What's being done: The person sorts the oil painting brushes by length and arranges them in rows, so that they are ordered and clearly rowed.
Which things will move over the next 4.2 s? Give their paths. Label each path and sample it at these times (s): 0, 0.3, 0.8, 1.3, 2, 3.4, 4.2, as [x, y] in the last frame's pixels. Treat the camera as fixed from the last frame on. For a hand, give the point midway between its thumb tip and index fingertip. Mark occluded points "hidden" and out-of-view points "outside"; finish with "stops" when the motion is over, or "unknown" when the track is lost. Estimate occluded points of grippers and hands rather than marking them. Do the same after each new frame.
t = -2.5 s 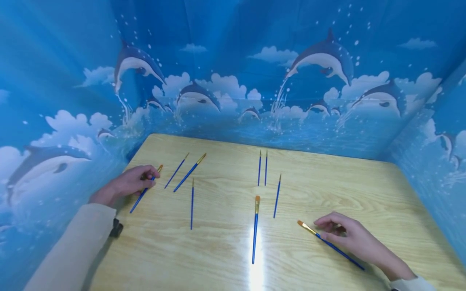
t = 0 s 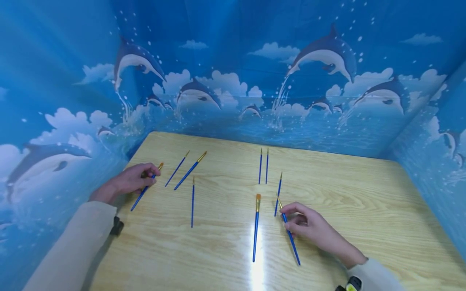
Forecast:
long blue flat paintbrush: [288, 230] [277, 228] [269, 226] [267, 229] stops
short thin blue paintbrush: [279, 193] [279, 193] [279, 193] [279, 193] [279, 193] [278, 195] [288, 194]
right hand: [282, 218] [271, 219] [264, 220] [262, 223] [260, 223] [281, 188] [284, 188]

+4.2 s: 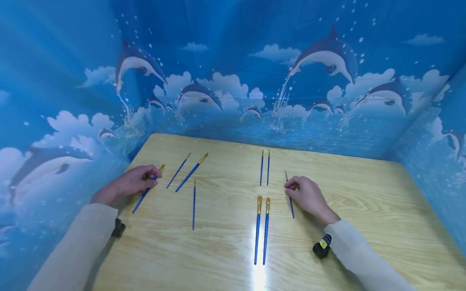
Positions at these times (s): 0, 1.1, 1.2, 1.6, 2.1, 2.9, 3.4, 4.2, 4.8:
short thin blue paintbrush: [290, 196] [303, 189] [303, 189] [304, 189] [305, 185] [294, 178] [278, 167] [273, 168] [273, 168]
right hand: [285, 189] [303, 188] [303, 188] [304, 190] [304, 184] [291, 172] [276, 163] [270, 165] [271, 166]

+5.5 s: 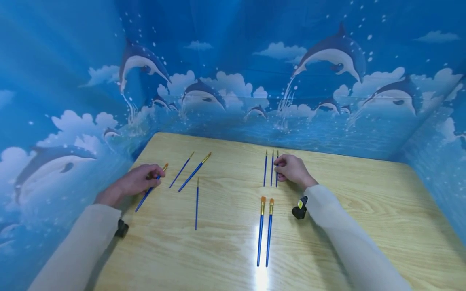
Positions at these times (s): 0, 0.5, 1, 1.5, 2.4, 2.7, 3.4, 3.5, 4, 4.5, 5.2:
long blue narrow-tipped paintbrush: [151, 188] [148, 188] [146, 188] [145, 188] [147, 182] [153, 180] [181, 188] [185, 192] [209, 203] [234, 221] [251, 229]
left hand: [162, 179] [161, 178] [157, 179] [156, 183] [152, 181] [160, 177] [188, 183] [192, 185] [216, 196] [238, 212] [257, 222]

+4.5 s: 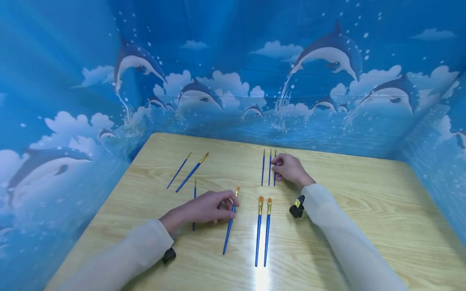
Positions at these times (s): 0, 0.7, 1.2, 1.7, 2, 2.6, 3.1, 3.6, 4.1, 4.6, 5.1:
long blue narrow-tipped paintbrush: [232, 221] [249, 229] stops
left hand: [236, 212] [255, 222] [254, 223] [255, 222] [246, 208] [212, 187] [190, 173] [181, 167] [179, 166] [175, 166] [174, 167]

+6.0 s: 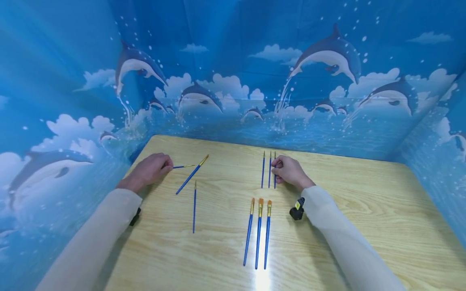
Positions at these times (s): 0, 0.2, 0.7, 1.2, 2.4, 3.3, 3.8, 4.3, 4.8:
short thin blue paintbrush: [173, 167] [174, 167] [172, 166] [178, 165] [236, 174] [256, 170] stops
left hand: [170, 168] [170, 167] [174, 164] [183, 162] [240, 168] [260, 167] stops

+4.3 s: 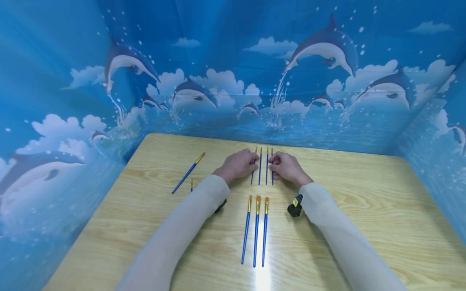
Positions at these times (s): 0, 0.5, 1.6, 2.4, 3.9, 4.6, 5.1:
left hand: [258, 162] [258, 161] [216, 160] [194, 167] [188, 167] [190, 163] [198, 162]

